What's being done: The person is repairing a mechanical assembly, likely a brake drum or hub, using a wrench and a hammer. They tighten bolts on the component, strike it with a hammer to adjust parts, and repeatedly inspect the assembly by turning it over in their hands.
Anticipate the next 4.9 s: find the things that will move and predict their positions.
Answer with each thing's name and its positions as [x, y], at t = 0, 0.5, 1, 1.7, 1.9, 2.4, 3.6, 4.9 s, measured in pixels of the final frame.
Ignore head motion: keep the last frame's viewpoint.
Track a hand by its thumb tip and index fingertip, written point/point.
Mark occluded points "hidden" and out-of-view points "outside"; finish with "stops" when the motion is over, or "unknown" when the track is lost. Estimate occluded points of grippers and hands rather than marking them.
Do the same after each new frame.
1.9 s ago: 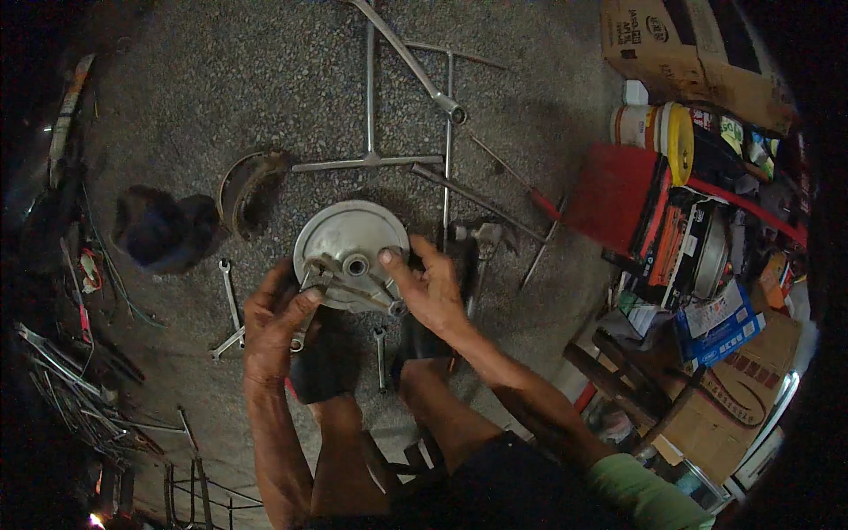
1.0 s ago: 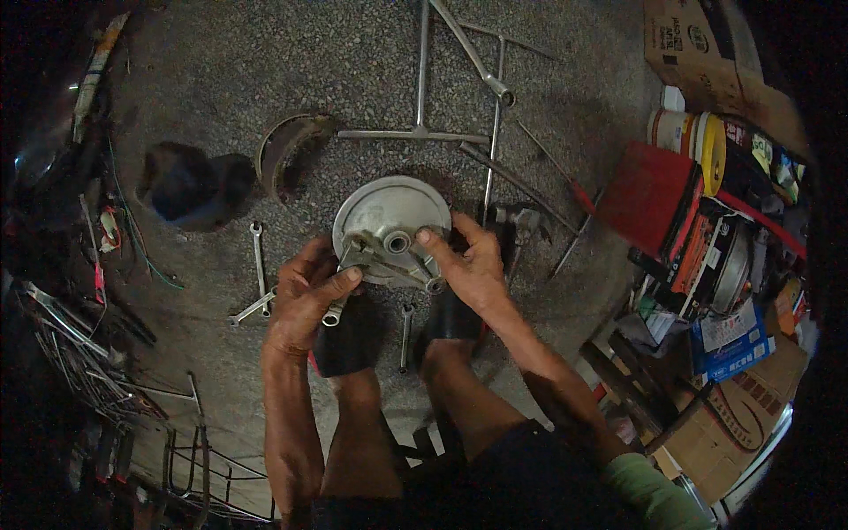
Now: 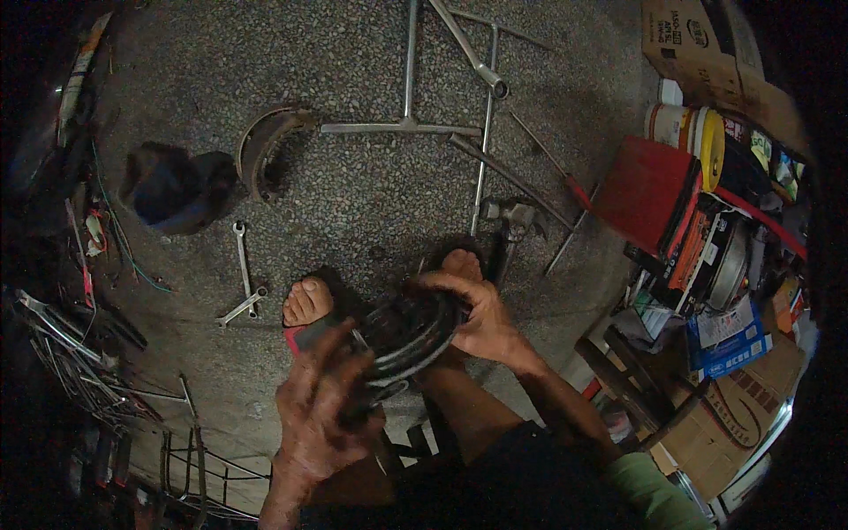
round silver brake backing plate with lever arm: [404, 338] [394, 329] [315, 310] [303, 304] [313, 285] [333, 282] [347, 288] [392, 293]
small steel bolt: [378, 252] [378, 252] [391, 252] [409, 252] [403, 261] [374, 303] hidden hidden
left hand: [372, 414]/[365, 353] [377, 397]/[347, 349] [309, 370]/[259, 340] [289, 365]/[245, 336] [310, 346]/[257, 318] [341, 337]/[268, 304] [361, 334]/[290, 302] [379, 354]/[302, 286]
right hand: [427, 330]/[416, 283] [436, 294]/[425, 252] [498, 238]/[504, 237] [417, 284]/[413, 276] [426, 249]/[427, 234] [387, 312]/[382, 287] [369, 317]/[365, 297] [436, 298]/[427, 280]

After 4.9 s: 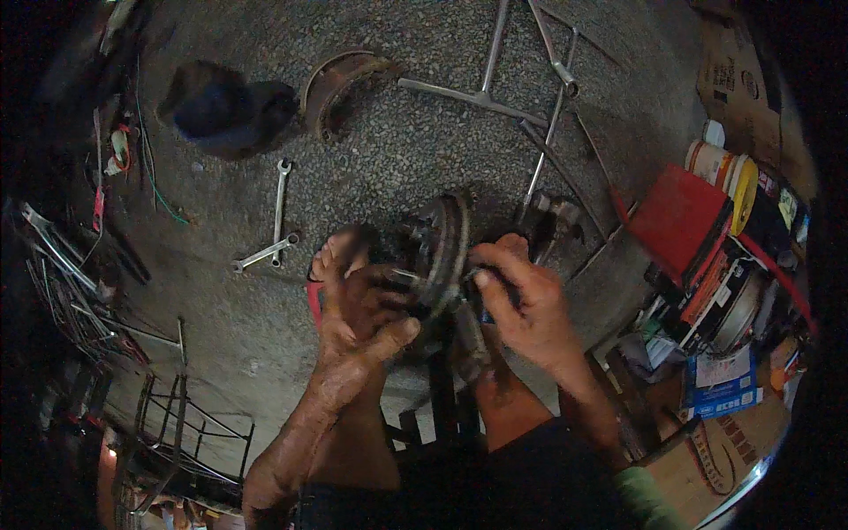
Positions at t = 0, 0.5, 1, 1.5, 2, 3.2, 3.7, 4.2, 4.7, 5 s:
round silver brake backing plate with lever arm: [440, 262] [458, 260] [450, 259] [440, 258] [444, 250] [450, 243] [438, 237] [454, 225] [470, 221] [468, 224]
left hand: [414, 323]/[343, 238] [404, 299]/[394, 272] [449, 344]/[428, 314] [420, 318]/[415, 286] [429, 307]/[409, 287] [442, 321]/[429, 246] [437, 305]/[406, 241] [451, 290]/[435, 214] [451, 275]/[446, 201] [453, 280]/[452, 208]
right hand: [484, 276]/[478, 256] [506, 270]/[503, 258] [494, 278]/[494, 261] [460, 327]/[467, 297] [470, 290]/[482, 263] [467, 299]/[477, 268] [459, 311]/[456, 261] [477, 268]/[485, 240] [489, 271]/[496, 239] [481, 275]/[491, 243]

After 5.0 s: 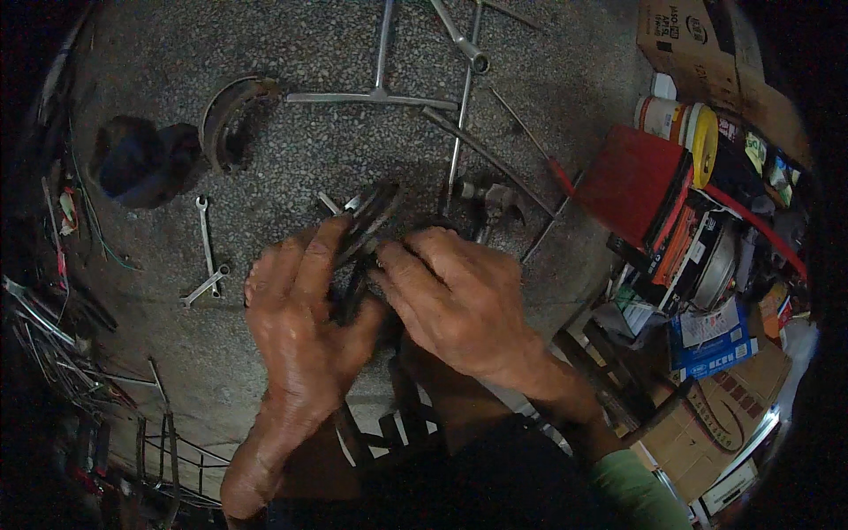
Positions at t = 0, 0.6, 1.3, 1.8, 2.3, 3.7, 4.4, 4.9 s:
round silver brake backing plate with lever arm: [362, 232] [353, 231] [350, 229] [347, 225] [348, 224] [354, 229] [331, 217] [319, 198]
left hand: [360, 291]/[338, 220] [352, 290]/[331, 217] [339, 291]/[325, 214] [335, 287]/[321, 208] [337, 288]/[321, 208] [338, 290]/[331, 214] [319, 271]/[317, 193] [300, 190]/[308, 143]
right hand: [388, 281]/[386, 248] [384, 287]/[374, 245] [393, 271]/[368, 238] [373, 277]/[354, 235] [380, 268]/[372, 232] [378, 279]/[368, 243] [353, 253]/[350, 222] [322, 147]/[323, 133]

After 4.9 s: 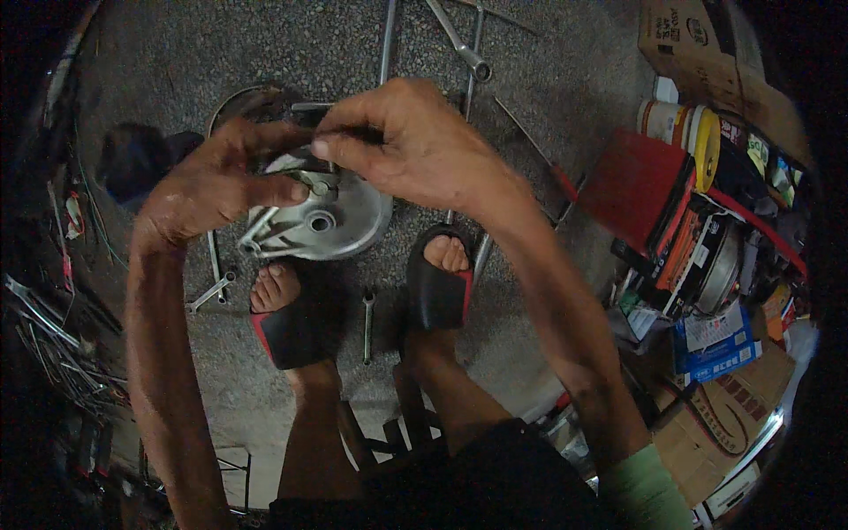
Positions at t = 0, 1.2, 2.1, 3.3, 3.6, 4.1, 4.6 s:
round silver brake backing plate with lever arm: [322, 207] [339, 246] stops
left hand: [302, 199]/[311, 152] [338, 240]/[336, 195] [333, 243]/[335, 197] stops
right hand: [324, 156]/[325, 142] [369, 168]/[374, 167] [355, 179]/[354, 175] [355, 184]/[362, 171] [345, 185]/[363, 178] [333, 174]/[368, 172] [327, 181]/[366, 177]

